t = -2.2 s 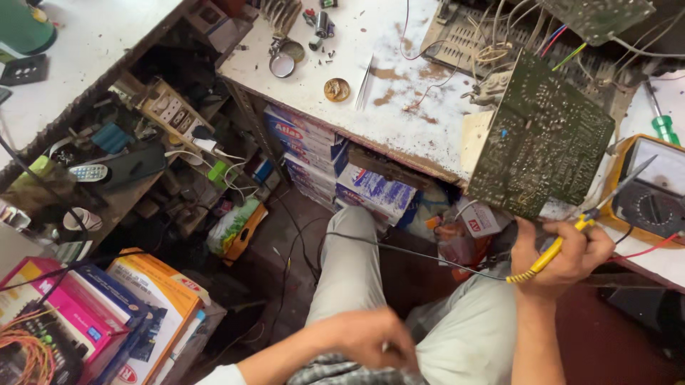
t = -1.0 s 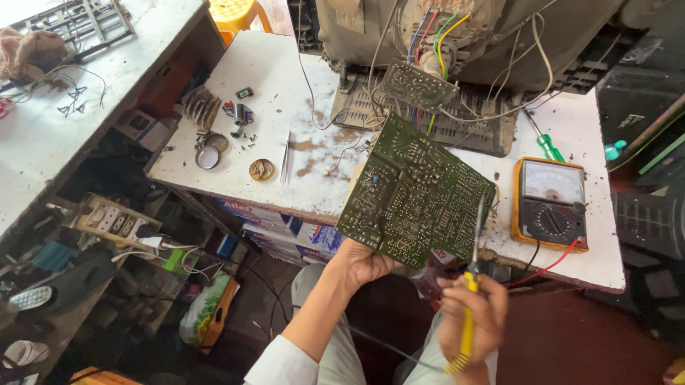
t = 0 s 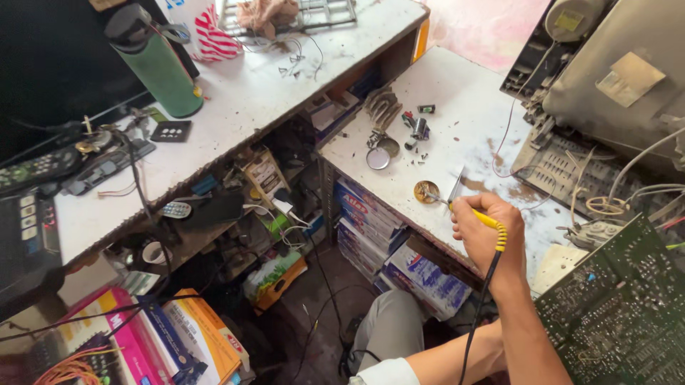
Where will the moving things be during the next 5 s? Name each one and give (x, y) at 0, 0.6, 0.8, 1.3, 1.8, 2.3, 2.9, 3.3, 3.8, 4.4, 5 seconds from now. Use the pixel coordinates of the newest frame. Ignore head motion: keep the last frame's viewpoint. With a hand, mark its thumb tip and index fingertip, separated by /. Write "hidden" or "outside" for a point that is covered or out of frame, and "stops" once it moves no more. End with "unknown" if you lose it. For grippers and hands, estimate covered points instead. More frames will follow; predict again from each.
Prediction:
large green circuit board: (626, 315) (619, 280) (608, 291) (611, 297) (610, 295) (619, 298) (620, 299) (619, 299) (612, 298) (618, 298) (622, 299)
yellow-handled soldering iron: (474, 213) (606, 333) outside outside outside outside outside outside outside outside outside
left hand: (547, 325)/(564, 333) (574, 301)/(585, 310) (573, 308)/(582, 308) (571, 308)/(581, 309) (568, 306)/(577, 306) (575, 307)/(586, 309) (579, 309)/(590, 312) (577, 310)/(586, 311) (567, 314)/(573, 312) (576, 310)/(582, 308) (582, 309)/(590, 310)
right hand: (456, 200)/(453, 209) (646, 351)/(618, 323) outside outside outside outside outside outside outside outside outside

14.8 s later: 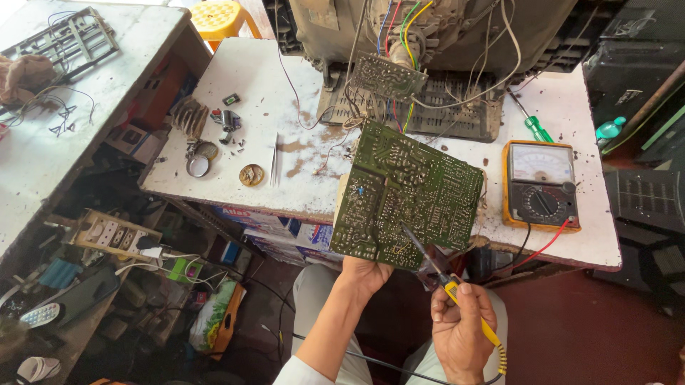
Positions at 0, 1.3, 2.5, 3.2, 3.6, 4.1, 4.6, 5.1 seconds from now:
right hand: (468, 288)/(456, 289) (466, 295)/(465, 281) (459, 259)/(445, 260) (450, 297)/(454, 282) (448, 299)/(450, 283) (453, 296)/(453, 280) (458, 291)/(452, 280) (457, 292)/(452, 282)

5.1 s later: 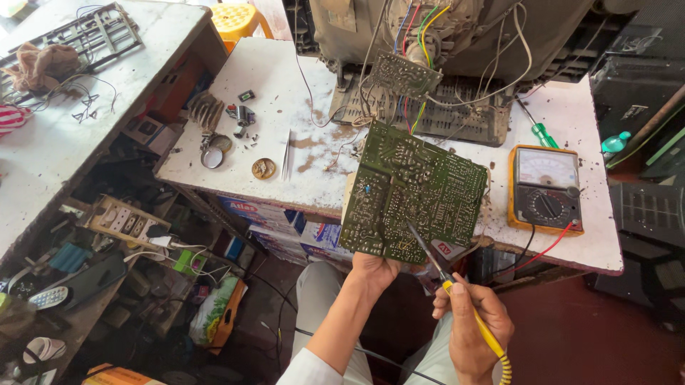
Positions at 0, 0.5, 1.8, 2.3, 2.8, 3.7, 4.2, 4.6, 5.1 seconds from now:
yellow-handled soldering iron: (448, 286) (446, 285) (525, 292) (292, 230) (248, 205) (462, 292) (455, 286) stops
right hand: (459, 288)/(454, 279) (455, 289)/(452, 277) (545, 299)/(529, 300) (288, 237)/(296, 229) (230, 201)/(244, 199) (470, 299)/(471, 285) (464, 292)/(464, 276) stops

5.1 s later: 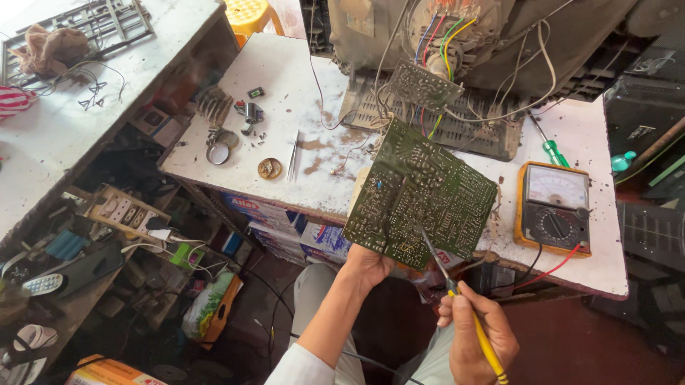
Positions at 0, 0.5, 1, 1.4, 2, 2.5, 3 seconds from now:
yellow-handled soldering iron: (453, 294) (455, 292) (455, 291) (458, 291) (461, 287) (463, 289) (532, 317)
left hand: (391, 223)/(393, 219) (392, 224)/(396, 218) (392, 223)/(396, 217) (392, 223)/(396, 218) (391, 223)/(394, 217) (386, 220)/(393, 217) (377, 216)/(388, 210)
right hand: (460, 300)/(461, 286) (466, 298)/(463, 285) (468, 296)/(464, 284) (474, 293)/(465, 284) (480, 289)/(465, 284) (481, 292)/(466, 286) (555, 323)/(538, 322)

